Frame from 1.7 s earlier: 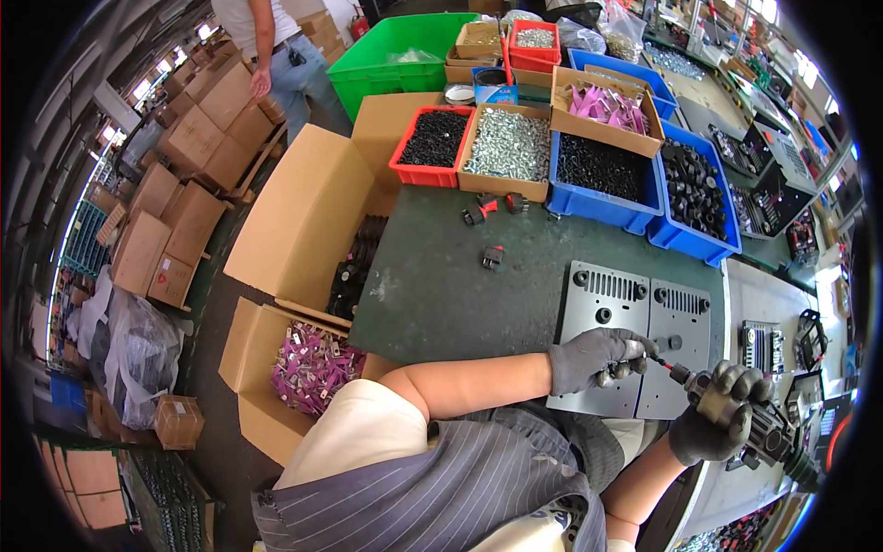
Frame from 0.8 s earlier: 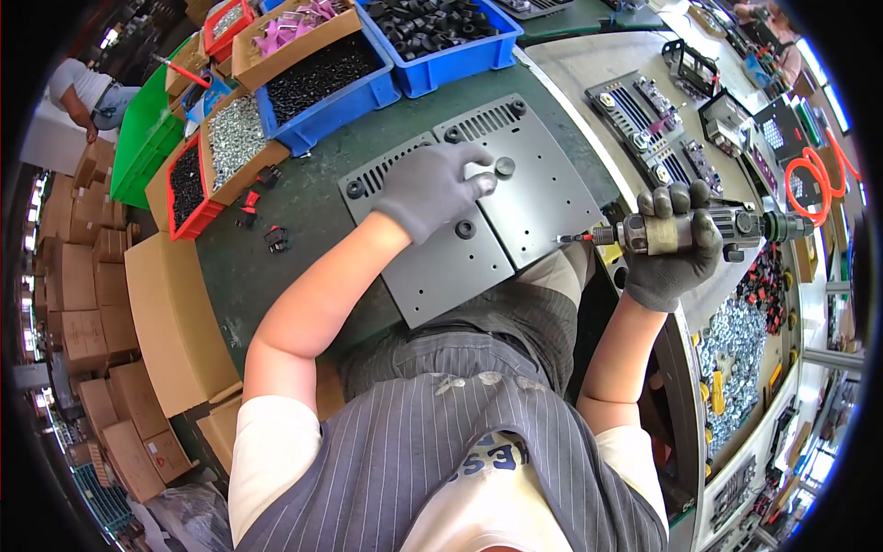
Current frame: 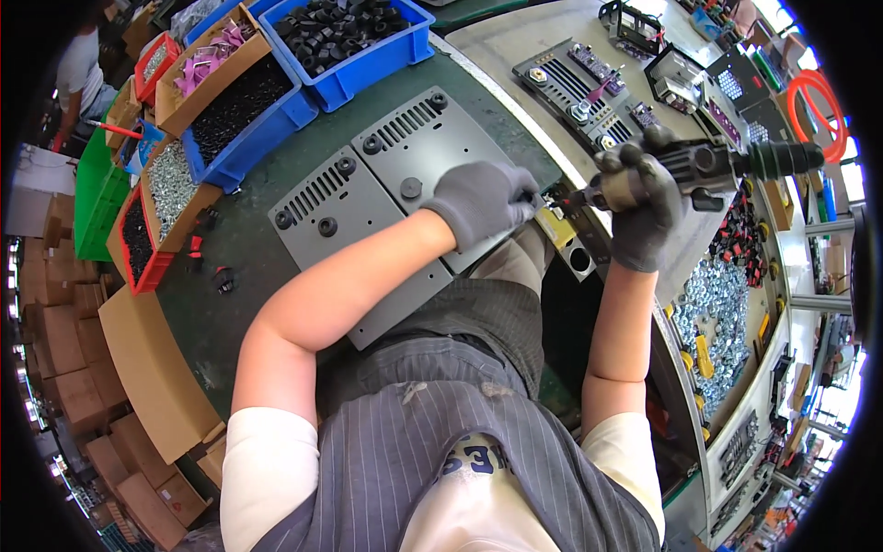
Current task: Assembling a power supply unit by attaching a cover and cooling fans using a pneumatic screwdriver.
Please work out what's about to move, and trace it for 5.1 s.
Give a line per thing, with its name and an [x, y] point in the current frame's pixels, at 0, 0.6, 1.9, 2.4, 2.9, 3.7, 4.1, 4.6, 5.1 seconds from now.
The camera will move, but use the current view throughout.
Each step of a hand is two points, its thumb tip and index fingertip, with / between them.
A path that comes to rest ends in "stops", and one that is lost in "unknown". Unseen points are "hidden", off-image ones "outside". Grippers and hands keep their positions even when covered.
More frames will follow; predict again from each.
pneumatic screwdriver: [676, 171] [636, 128] [590, 199] [503, 212] [556, 245] [589, 234] [623, 228] [630, 223] [547, 157]
round black rubber foot: [535, 201] [539, 197] hidden hidden hidden hidden [508, 212] [508, 212] hidden
round black rubber foot: [411, 188] [411, 188] [411, 188] [411, 188] [411, 188] [411, 188] [410, 164] [455, 219] [478, 237]
handful of silver screws: hidden hidden [390, 260] [383, 286] [386, 293] hidden hidden hidden hidden
left hand: [529, 209]/[529, 189] [541, 209]/[532, 197] [385, 228]/[411, 213] [369, 238]/[416, 240] [384, 250]/[418, 253] [414, 235]/[438, 233] [414, 158]/[406, 150] [459, 223]/[457, 198] [483, 249]/[465, 241]
right hand: [649, 166]/[657, 129] [571, 145]/[582, 110] [569, 213]/[557, 115] [481, 233]/[477, 142] [579, 261]/[563, 149] [599, 247]/[593, 164] [631, 225]/[625, 162] [602, 223]/[613, 161] [478, 210]/[484, 162]

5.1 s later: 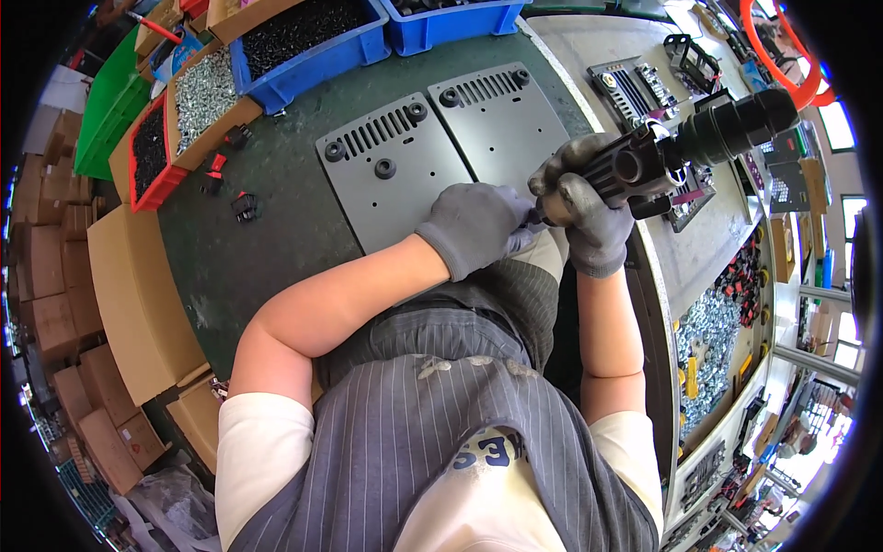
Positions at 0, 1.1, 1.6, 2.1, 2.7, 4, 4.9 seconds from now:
pneumatic screwdriver: [642, 163] [659, 210] [665, 270] [662, 243] [628, 224] [658, 239] [630, 214]
round black rubber foot: [461, 206] [461, 206] hidden hidden [489, 240] [489, 250] [489, 250]
handful of silver screws: hidden [411, 226] [449, 242] hidden hidden [436, 251] hidden
left hand: [538, 231]/[518, 219] [417, 179]/[432, 182] [450, 194]/[448, 251] [480, 212]/[482, 234] [494, 254]/[489, 233] [453, 203]/[475, 205] [416, 181]/[402, 154]
right hand: [569, 192]/[581, 150] [621, 218]/[628, 150] [664, 294]/[685, 193] [684, 253]/[683, 179] [554, 229]/[585, 180] [613, 240]/[641, 174] [636, 213]/[628, 167]

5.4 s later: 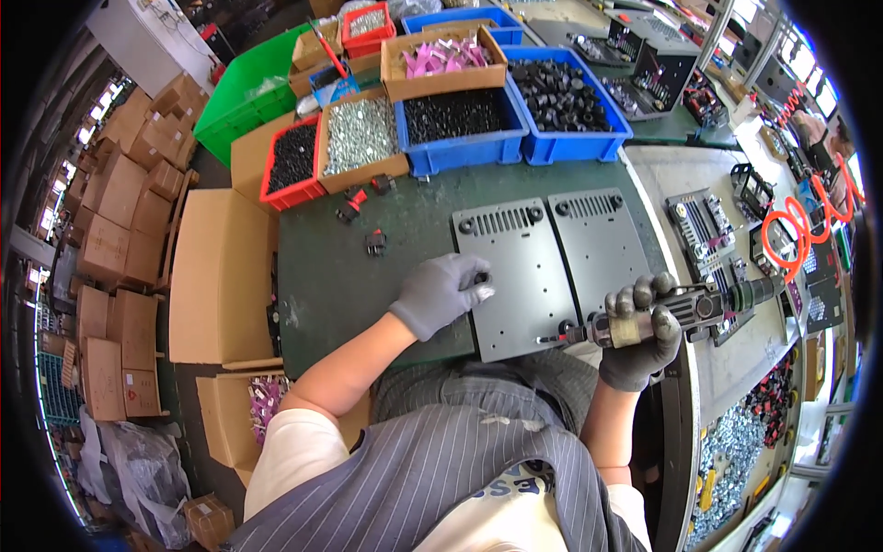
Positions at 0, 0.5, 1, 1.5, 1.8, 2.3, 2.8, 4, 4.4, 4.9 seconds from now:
pneumatic screwdriver: [669, 316] [619, 320] [582, 321] [535, 309] [493, 281] [555, 269] [466, 323] [511, 279] stops
round black rubber foot: [479, 277] [480, 342] hidden hidden hidden [491, 342] stops
small black screws: hidden hidden hidden hidden hidden hidden hidden hidden [279, 156] [259, 169]
left hand: [491, 291]/[486, 272] [496, 355]/[492, 330] [517, 359]/[509, 340] [499, 356]/[492, 339] [491, 352]/[485, 332] [469, 314]/[472, 307] [416, 268]/[439, 280] [281, 172]/[275, 158] [284, 155]/[283, 151] [263, 152]/[268, 148]
right hand: [664, 319]/[665, 277] [602, 326]/[610, 272] [509, 342]/[535, 312] [485, 335]/[490, 310] [470, 331]/[470, 302] [507, 303]/[512, 266] [479, 330]/[459, 311] [510, 308]/[511, 293] stops

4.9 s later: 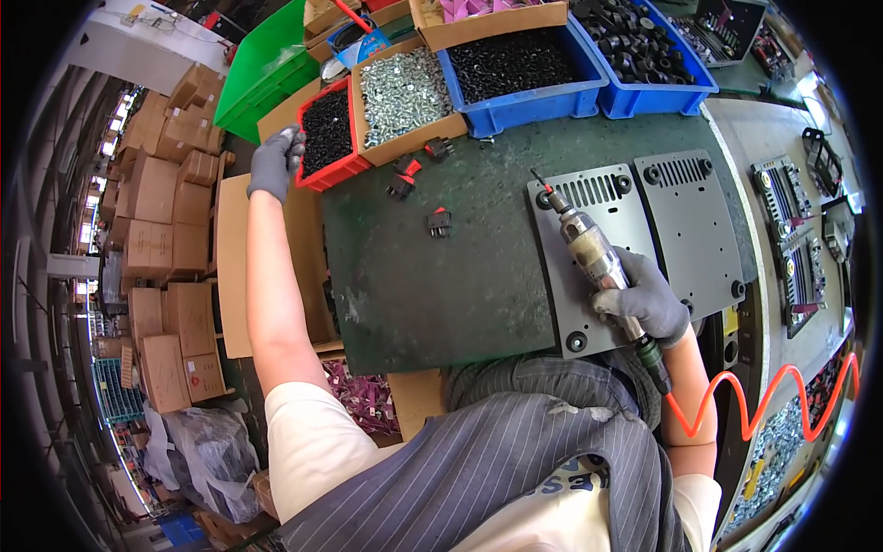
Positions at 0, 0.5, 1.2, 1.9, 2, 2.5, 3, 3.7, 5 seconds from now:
pneumatic screwdriver: [602, 266] [625, 275] [662, 395] [659, 395] [660, 398] [665, 392] [675, 413] [670, 402] [641, 384]
small black screws: [294, 149] [468, 194] [639, 285] [656, 301] [660, 305] [673, 298] [627, 257] [628, 263] [607, 300]
left hand: [294, 131]/[300, 126] [464, 190]/[483, 170] [632, 269]/[647, 269] [658, 296]/[660, 296] [662, 298]/[667, 301] [678, 301]/[681, 303] [625, 253]/[639, 255] [625, 258]/[641, 253] [611, 282]/[607, 290]
right hand: [601, 302]/[601, 281] [628, 322]/[615, 281] [657, 448]/[656, 395] [649, 442]/[660, 389] [652, 444]/[663, 391] [661, 442]/[657, 390] [664, 454]/[668, 412] [660, 429]/[668, 400] [641, 441]/[632, 390]

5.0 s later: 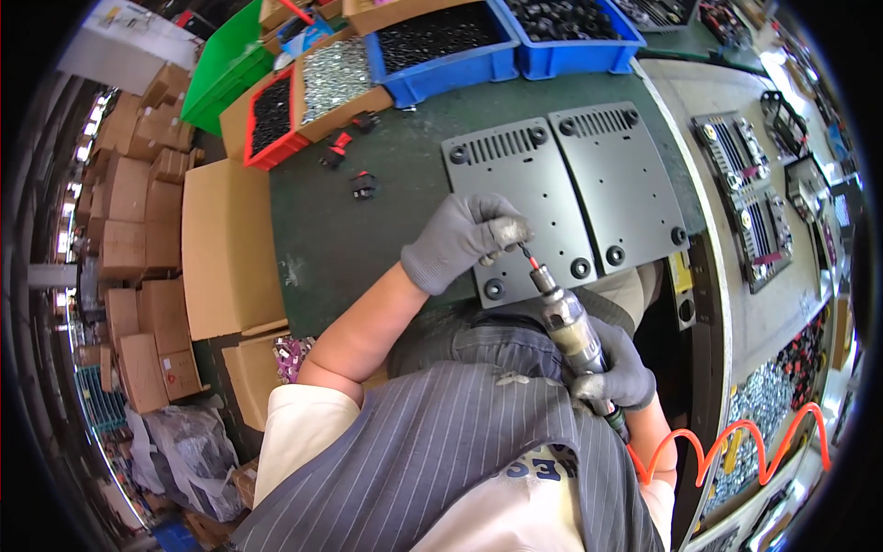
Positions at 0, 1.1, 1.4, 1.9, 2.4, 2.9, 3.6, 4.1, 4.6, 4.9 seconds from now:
pneumatic screwdriver: [573, 335] [670, 368] [649, 347] [637, 331] [670, 355] [712, 364] [736, 317] stops
grey L-shaped metal cover: [521, 204] [533, 164] [538, 157] [544, 151] [541, 182] [487, 194] [522, 189] [498, 200] [497, 221] [517, 190]
grey L-shaped metal cover: [618, 186] [618, 186] [618, 186] [618, 186] [618, 186] [618, 186] [610, 184] [697, 163] [665, 163] [609, 152]
round black rubber foot: [579, 268] [567, 179] [572, 169] [577, 171] [582, 170] [521, 175] hidden hidden hidden hidden
round black rubber foot: [494, 290] hidden hidden hidden hidden [531, 207] hidden hidden hidden hidden
left hand: [520, 225]/[522, 237] [534, 233]/[514, 205] [544, 218]/[522, 190] [544, 215]/[541, 183] [474, 171]/[481, 155] [394, 264]/[398, 243] [392, 254]/[368, 231] [431, 277]/[424, 217] [455, 296]/[452, 275] [491, 280]/[497, 256]
right hand: [574, 393]/[563, 341] [648, 420]/[624, 357] [619, 398]/[605, 341] [613, 384]/[605, 329] [640, 411]/[643, 354] [701, 334]/[689, 339] [602, 277]/[588, 271] [712, 399]/[651, 353] [733, 256]/[739, 234] [723, 210]/[711, 182]

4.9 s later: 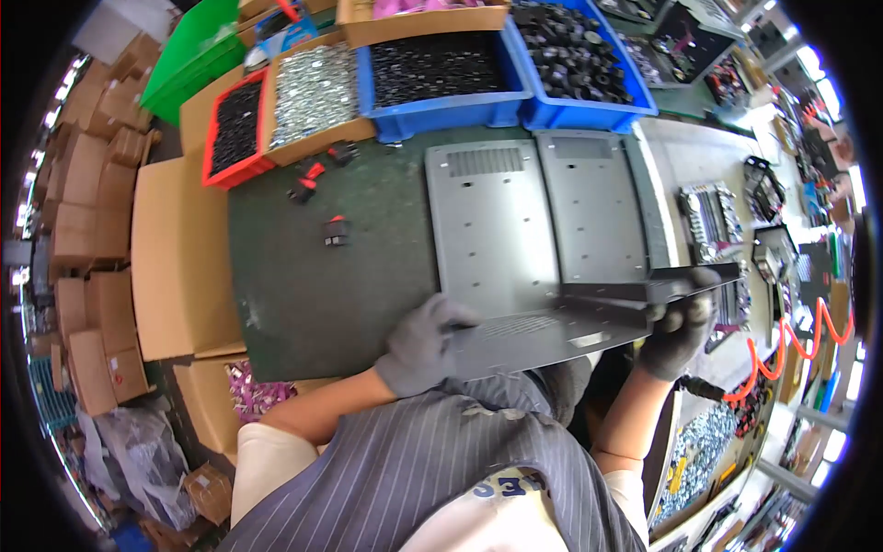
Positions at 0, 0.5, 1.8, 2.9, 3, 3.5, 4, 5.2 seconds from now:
grey L-shaped metal cover: [499, 255] [502, 249] [502, 249] [502, 249] [502, 249] [502, 249] [515, 246] [509, 273]
grey L-shaped metal cover: [600, 228] [604, 215] [604, 215] [569, 215] [565, 209] [576, 169] stops
red and black rocker switch: [337, 230] [337, 230] [676, 265] [678, 211] [676, 210] [695, 236] [716, 269] hidden
red and black rocker switch: [302, 190] hidden [522, 440] hidden hidden [725, 320] [583, 306] [601, 313]
left hand: [463, 339]/[471, 318] [357, 227]/[317, 176] [539, 467]/[546, 456] [704, 245]/[680, 218] [699, 240]/[675, 211] [806, 337]/[761, 224] [584, 320]/[562, 278] [553, 287]/[521, 243]
right hand: [700, 306]/[693, 273] [683, 329]/[681, 295] [697, 313]/[713, 284] [704, 251]/[722, 217] [700, 252]/[717, 218] [702, 333]/[748, 306] [600, 313]/[600, 282] [620, 308]/[650, 280]

